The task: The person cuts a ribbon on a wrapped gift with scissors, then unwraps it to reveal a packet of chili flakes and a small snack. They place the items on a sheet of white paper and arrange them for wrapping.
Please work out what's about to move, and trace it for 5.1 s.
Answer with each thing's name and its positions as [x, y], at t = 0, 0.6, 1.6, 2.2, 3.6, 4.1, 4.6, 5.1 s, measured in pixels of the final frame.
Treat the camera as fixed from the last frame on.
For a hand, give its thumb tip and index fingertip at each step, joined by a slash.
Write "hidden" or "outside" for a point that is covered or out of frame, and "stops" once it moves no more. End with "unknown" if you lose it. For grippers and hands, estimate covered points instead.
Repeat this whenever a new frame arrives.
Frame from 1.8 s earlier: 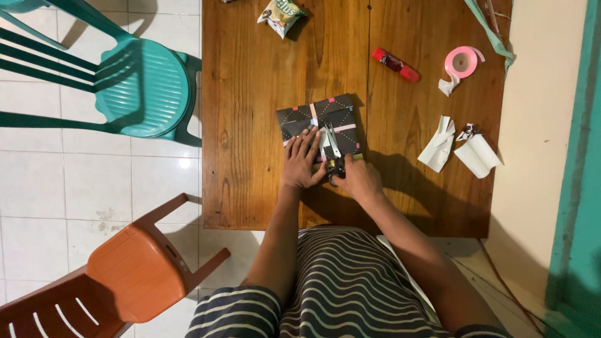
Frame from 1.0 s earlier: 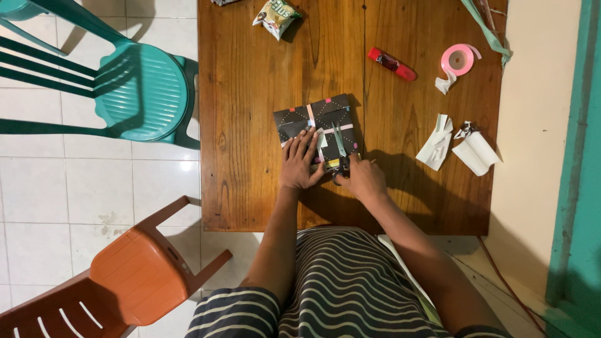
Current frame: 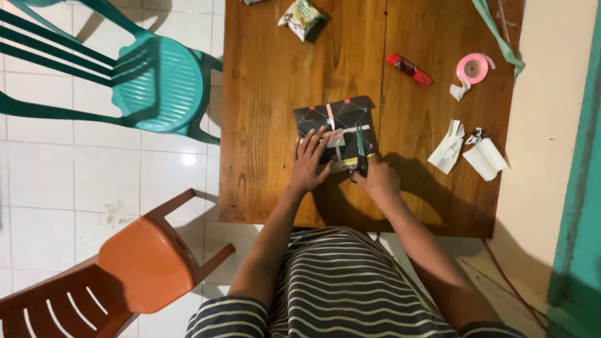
black wrapped gift with pink ribbon: [335, 134] [355, 143] [339, 142] stops
black-handled scissors: [362, 153] [385, 172] [371, 150] [364, 157] [364, 151] [369, 146] [369, 147] [372, 141]
left hand: [330, 162]/[326, 134] [337, 198]/[341, 192] [336, 162]/[339, 131] [328, 168]/[337, 147] stops
right hand: [354, 175]/[371, 159] [374, 189]/[392, 178] [374, 169]/[381, 148] [372, 174]/[375, 153] [371, 171]/[376, 151] [373, 165]/[380, 145] [375, 169]/[383, 146] [376, 162]/[383, 142]

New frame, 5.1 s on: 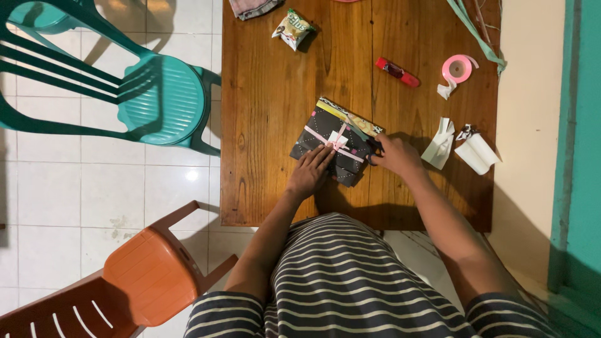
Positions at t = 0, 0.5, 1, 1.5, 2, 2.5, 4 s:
black wrapped gift with pink ribbon: [337, 141] [337, 142] [336, 142] [341, 142] [336, 140] [332, 136] [327, 152]
black-handled scissors: [366, 140] [368, 139] [367, 134] [391, 149] [376, 183] [363, 183] [362, 178]
left hand: [327, 172]/[333, 151] [326, 172]/[333, 151] [326, 173]/[333, 152] [307, 168]/[304, 143] [315, 190]/[326, 172] [336, 175]/[348, 151] [325, 186]/[324, 155]
right hand: [372, 159]/[378, 140] [370, 161]/[379, 141] [371, 155]/[378, 136] [379, 166]/[389, 160] [369, 200]/[379, 192] [357, 205]/[367, 195] [360, 200]/[367, 187]

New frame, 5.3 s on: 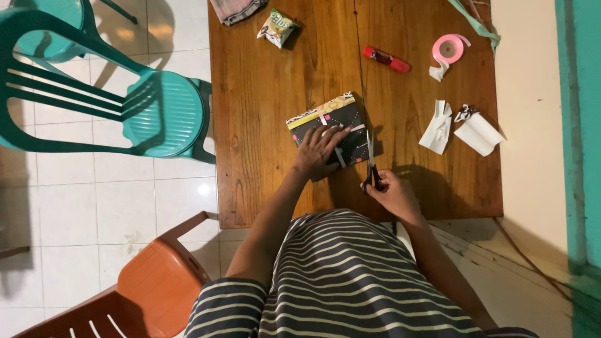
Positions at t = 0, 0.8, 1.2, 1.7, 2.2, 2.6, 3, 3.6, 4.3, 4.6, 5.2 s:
black-handled scissors: [371, 162] [356, 157] [354, 164] [350, 161] [349, 159] [353, 157] [359, 152] [363, 150] [370, 147] [373, 145] [380, 141]
left hand: [337, 168]/[345, 128] [335, 169]/[336, 144] [335, 169]/[336, 145] stops
right hand: [366, 187]/[378, 173] [353, 180]/[366, 165] [351, 186]/[365, 170] [347, 184]/[361, 167] [348, 182]/[361, 164] [353, 178]/[365, 160] [355, 175]/[370, 161] [361, 171]/[377, 158] [367, 169]/[383, 155] [371, 166]/[386, 152] [375, 161]/[389, 147]

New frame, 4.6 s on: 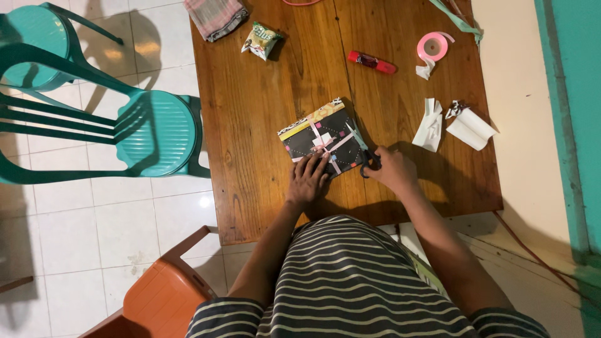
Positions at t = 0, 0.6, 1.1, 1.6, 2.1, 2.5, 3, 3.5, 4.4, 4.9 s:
black-handled scissors: [364, 148] [372, 144] [376, 129] [360, 155] [365, 155] [379, 133] [377, 134] [391, 127] [370, 136] [378, 139]
left hand: [326, 176]/[325, 156] [325, 177]/[325, 156] [303, 187]/[289, 169] [311, 186]/[312, 166] [306, 178]/[303, 161] [315, 187]/[294, 168] [286, 177]/[295, 157] [301, 169]/[309, 158] [282, 150]/[259, 145] [333, 173]/[341, 155]
right hand: [365, 170]/[378, 155] [369, 164]/[381, 149] [372, 152]/[378, 142] [360, 177]/[372, 159] [365, 178]/[379, 161] [371, 153]/[378, 144] [367, 150]/[368, 147] [379, 142]/[381, 137] [365, 161]/[369, 149] [372, 162]/[377, 150]

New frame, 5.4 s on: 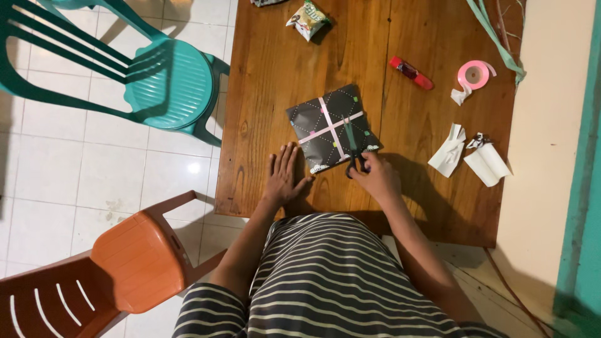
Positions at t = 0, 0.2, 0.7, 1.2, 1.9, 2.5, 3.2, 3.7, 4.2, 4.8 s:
black-handled scissors: [353, 148] [351, 145] [345, 147] [342, 149] [337, 153] [350, 145] [349, 146] [355, 141] stops
left hand: [312, 177]/[295, 144] [313, 183]/[309, 156] [312, 173]/[310, 151] stops
right hand: [351, 171]/[364, 156] [347, 166]/[363, 152] [341, 168]/[359, 159] [338, 169]/[354, 159] [336, 173]/[350, 160] [346, 166]/[361, 154] [347, 167]/[361, 157] [348, 162]/[365, 151] [346, 160]/[362, 159] [348, 165]/[359, 166]

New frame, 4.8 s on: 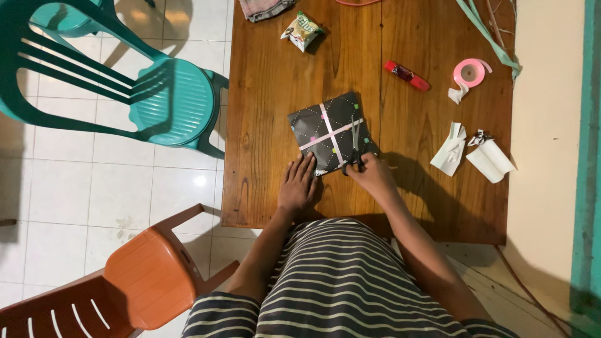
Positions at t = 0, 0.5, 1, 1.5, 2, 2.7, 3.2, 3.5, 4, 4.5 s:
black-handled scissors: [356, 147] [363, 151] [365, 149] [368, 144] [370, 138] [375, 132] [350, 160] [347, 156] [347, 155] [334, 176]
left hand: [317, 180]/[312, 157] [335, 199]/[345, 178] [303, 154]/[297, 144] [319, 162]/[313, 154] [320, 164]/[305, 157] [311, 166]/[298, 154] [305, 162]/[300, 154] stops
right hand: [349, 169]/[360, 169] [360, 175]/[370, 163] [354, 165]/[360, 160] [355, 161]/[361, 155] [356, 154]/[365, 148] [365, 152]/[370, 148] [356, 174]/[348, 172] [349, 170]/[344, 166] [346, 169]/[343, 165] [337, 198]/[339, 190]

